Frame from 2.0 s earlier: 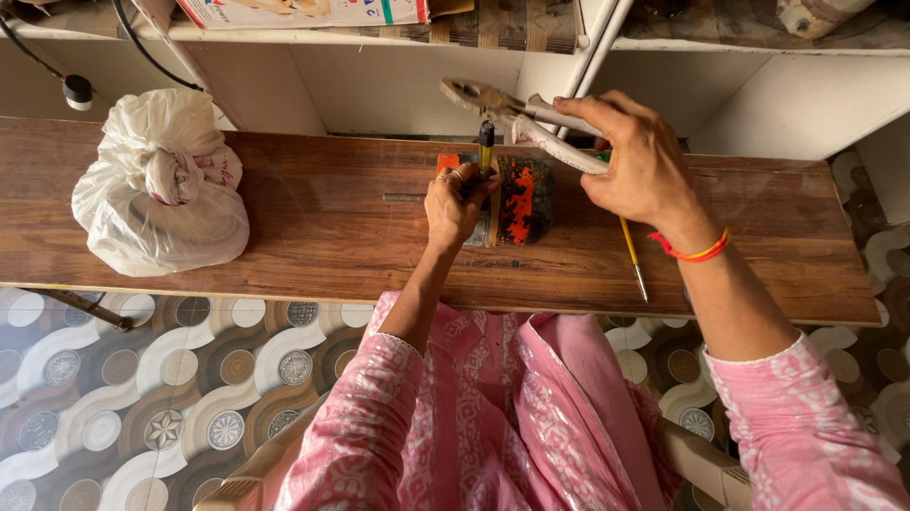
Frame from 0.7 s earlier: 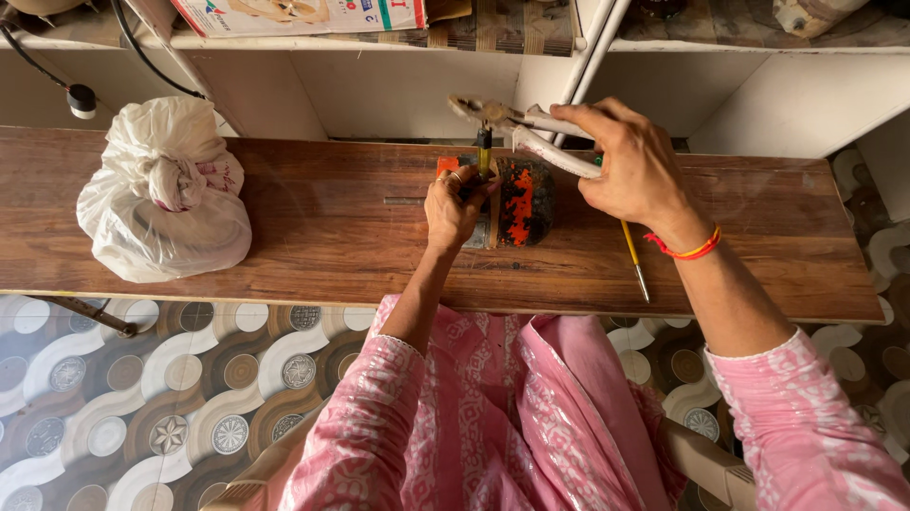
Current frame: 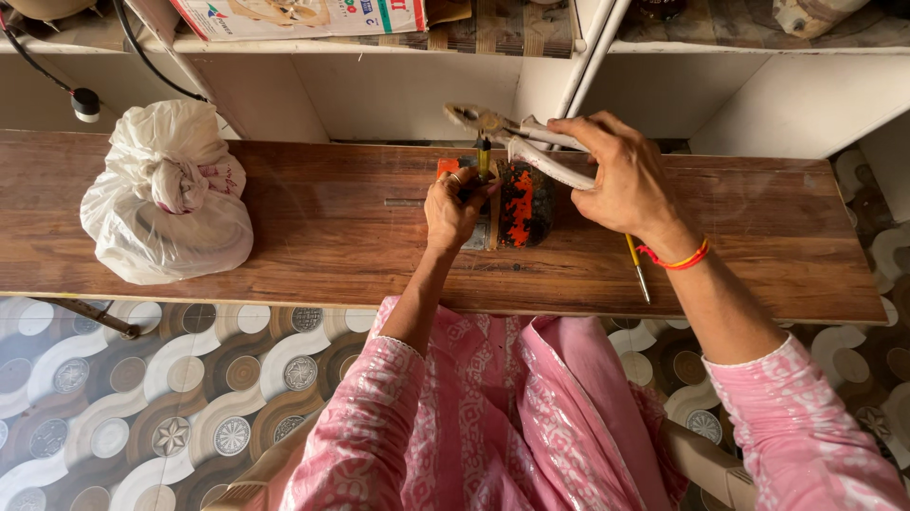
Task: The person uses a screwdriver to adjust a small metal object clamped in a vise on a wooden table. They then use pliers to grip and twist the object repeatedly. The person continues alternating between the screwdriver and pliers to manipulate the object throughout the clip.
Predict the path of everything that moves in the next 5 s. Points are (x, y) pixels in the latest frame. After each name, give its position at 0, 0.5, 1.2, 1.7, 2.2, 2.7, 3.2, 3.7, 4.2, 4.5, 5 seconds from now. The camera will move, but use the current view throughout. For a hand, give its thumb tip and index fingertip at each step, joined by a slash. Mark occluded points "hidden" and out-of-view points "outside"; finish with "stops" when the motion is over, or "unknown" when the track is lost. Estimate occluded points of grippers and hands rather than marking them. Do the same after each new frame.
white-handled pliers: (518, 136) (513, 138) (512, 136) (522, 118) (519, 123) (513, 134) (513, 144) (517, 136) (512, 136) (506, 150) (501, 168)
yellow and black screwdriver: (483, 163) (453, 158) (462, 160) (470, 158) (469, 162) (466, 169) (467, 176) (469, 173) (468, 175) (464, 193) (462, 234)
black and orange electric motor: (498, 206) (498, 206) (498, 206) (498, 206) (498, 206) (498, 206) (498, 206) (498, 206) (498, 206) (493, 211) (491, 226)
left hand: (490, 187)/(482, 173) (467, 178)/(467, 169) (473, 180)/(473, 168) (474, 188)/(475, 174) (477, 190)/(475, 178) (472, 196)/(474, 181) (474, 199)/(475, 188) (476, 199)/(472, 193) (476, 201)/(473, 193) (473, 212)/(473, 208) (469, 251)/(465, 240)
right hand: (578, 184)/(554, 130) (570, 189)/(552, 132) (568, 189)/(542, 125) (573, 176)/(550, 116) (578, 178)/(554, 122) (572, 178)/(549, 123) (581, 188)/(555, 137) (579, 178)/(557, 126) (575, 183)/(554, 133) (578, 194)/(548, 144) (575, 206)/(540, 157)

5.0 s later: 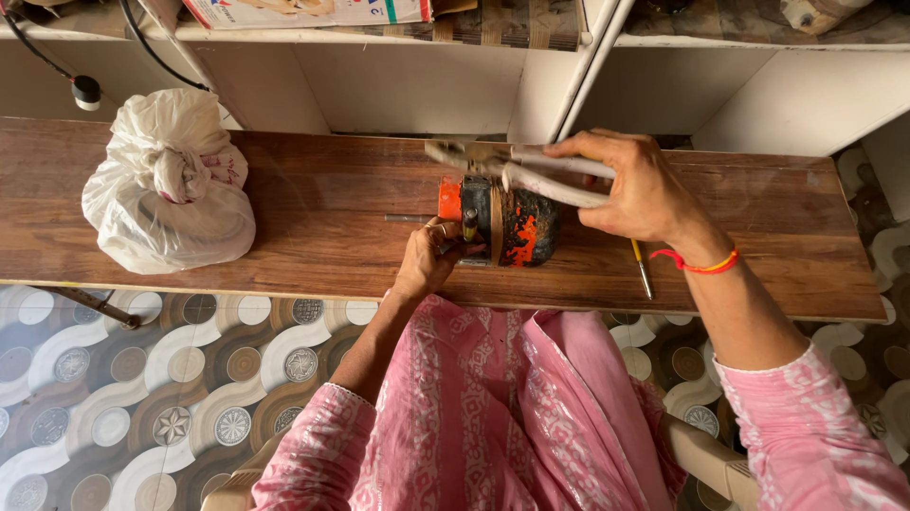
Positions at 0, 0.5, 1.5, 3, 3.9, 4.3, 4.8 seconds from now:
white-handled pliers: (509, 165) (524, 198) (516, 158) (512, 138) (509, 122) (508, 140) (508, 131)
yellow and black screwdriver: (469, 230) (474, 235) (465, 138) (481, 159) stops
left hand: (475, 248)/(472, 236) (479, 256)/(481, 242) (474, 158)/(475, 140) (481, 166)/(473, 170) stops
right hand: (582, 204)/(548, 155) (600, 222)/(556, 176) (535, 218)/(533, 180) (557, 192)/(545, 120) (561, 189)/(542, 125) (564, 192)/(538, 134) (560, 192)/(538, 127)

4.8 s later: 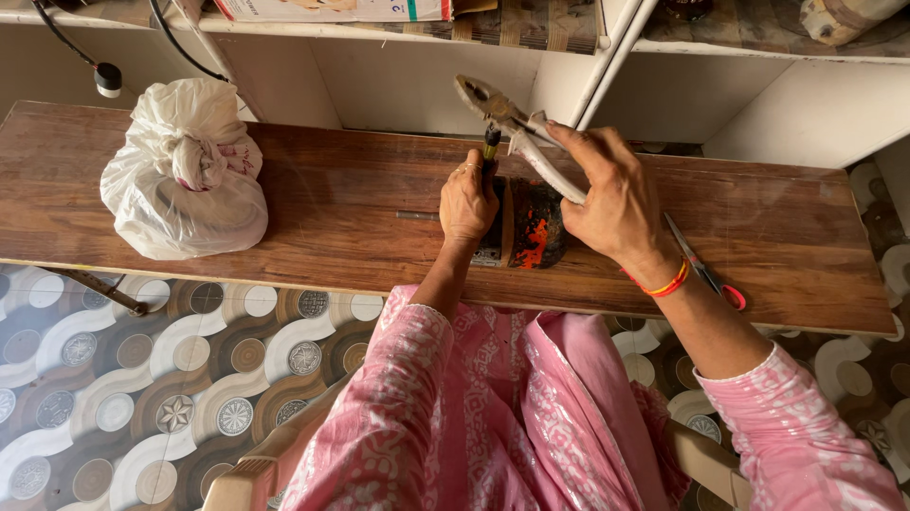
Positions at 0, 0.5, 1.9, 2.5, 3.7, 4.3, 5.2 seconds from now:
white-handled pliers: (523, 129) (531, 138) (527, 129) (530, 138) (553, 124) (530, 132) (547, 147)
yellow and black screwdriver: (489, 156) (490, 159) (489, 158) (485, 158) (497, 135) (513, 154) (506, 157)
left hand: (489, 165)/(480, 170) (491, 164)/(482, 170) (490, 166)/(480, 170) (490, 164)/(480, 168) (503, 145)/(500, 139) (510, 166)/(504, 166) (514, 162)/(502, 166)
right hand: (573, 192)/(554, 126) (580, 191)/(568, 127) (581, 184)/(575, 120) (586, 179)/(570, 121) (549, 188)/(546, 148) (542, 195)/(542, 157) (598, 203)/(576, 136)

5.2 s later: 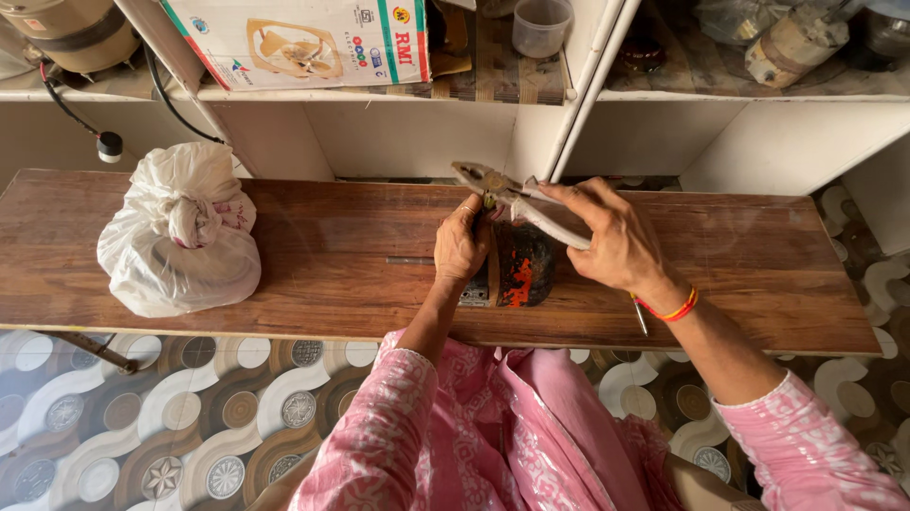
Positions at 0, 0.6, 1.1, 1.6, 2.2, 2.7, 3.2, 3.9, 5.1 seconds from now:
white-handled pliers: (522, 196) (520, 189) (525, 189) (524, 205) (528, 198) (514, 208) (513, 206) (518, 246) (518, 241)
yellow and black screwdriver: (486, 204) (486, 203) (488, 210) (479, 208) (475, 205) (456, 225) (470, 229) hidden hidden
left hand: (493, 208)/(483, 213) (492, 209)/(485, 211) (496, 220)/(489, 214) (489, 214)/(486, 210) (484, 212)/(484, 206) (482, 223)/(471, 222) (486, 224)/(481, 215) stops
right hand: (574, 245)/(547, 185) (565, 234)/(543, 173) (571, 241)/(547, 179) (566, 249)/(546, 191) (522, 258)/(527, 221) (515, 267)/(528, 244) (516, 266)/(528, 245) (550, 279)/(551, 230) (552, 280)/(551, 227)

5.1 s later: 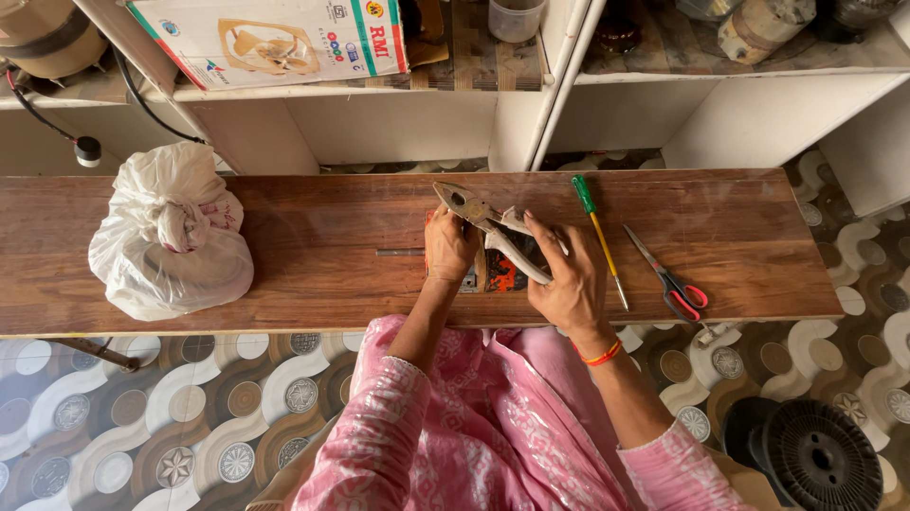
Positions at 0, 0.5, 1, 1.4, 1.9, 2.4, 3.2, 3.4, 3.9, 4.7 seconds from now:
white-handled pliers: (500, 227) (538, 211) (543, 205) (517, 227) (502, 231) (500, 224) (499, 229) (497, 225) (495, 229) (502, 190)
yellow and black screwdriver: hidden (436, 198) (441, 208) (454, 209) hidden hidden hidden hidden hidden (456, 210)
left hand: (474, 217)/(473, 211) (464, 193)/(457, 195) (459, 208)/(454, 205) (469, 207)/(456, 204) (461, 208)/(459, 205) (460, 209)/(458, 210) (460, 212)/(460, 208) (459, 212)/(460, 208) (459, 214)/(458, 215) (468, 207)/(457, 205)
right hand: (536, 263)/(532, 212) (550, 264)/(566, 209) (554, 262)/(570, 205) (539, 272)/(548, 218) (534, 265)/(532, 217) (536, 260)/(533, 211) (544, 257)/(532, 212) (540, 258)/(531, 212) (535, 258)/(526, 214) (518, 237)/(528, 190)

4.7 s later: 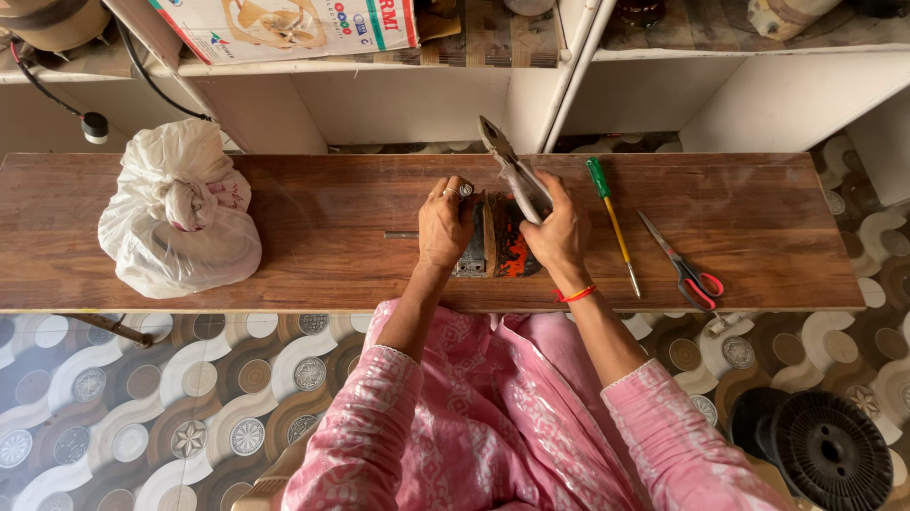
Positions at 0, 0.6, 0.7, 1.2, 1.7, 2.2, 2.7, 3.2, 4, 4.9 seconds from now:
white-handled pliers: (513, 172) (554, 217) (556, 230) (532, 244) stops
yellow and black screwdriver: (465, 194) (453, 175) (446, 167) (473, 167) (504, 163) (509, 153) (522, 138) (510, 137) (537, 172) (502, 160)
black and orange electric motor: (491, 237) (491, 237) (491, 237) (491, 237) (491, 237) (486, 229) (489, 211) (488, 214) stops
left hand: (477, 191)/(465, 189) (470, 173)/(461, 182) (465, 170)/(461, 178) (488, 184)/(475, 180) (476, 185)/(460, 187) (447, 174)/(446, 180) (439, 154)/(431, 158) (454, 193)/(424, 187) (459, 182)/(430, 209) (446, 167)/(436, 196)
right hand: (527, 222)/(539, 174) (573, 260)/(589, 232) (563, 261)/(582, 235) (498, 161)/(494, 149) (504, 152)/(497, 163) (505, 144)/(504, 151) (521, 127)/(520, 134) (511, 129)/(510, 135) (536, 166)/(535, 166) (501, 153)/(498, 165)

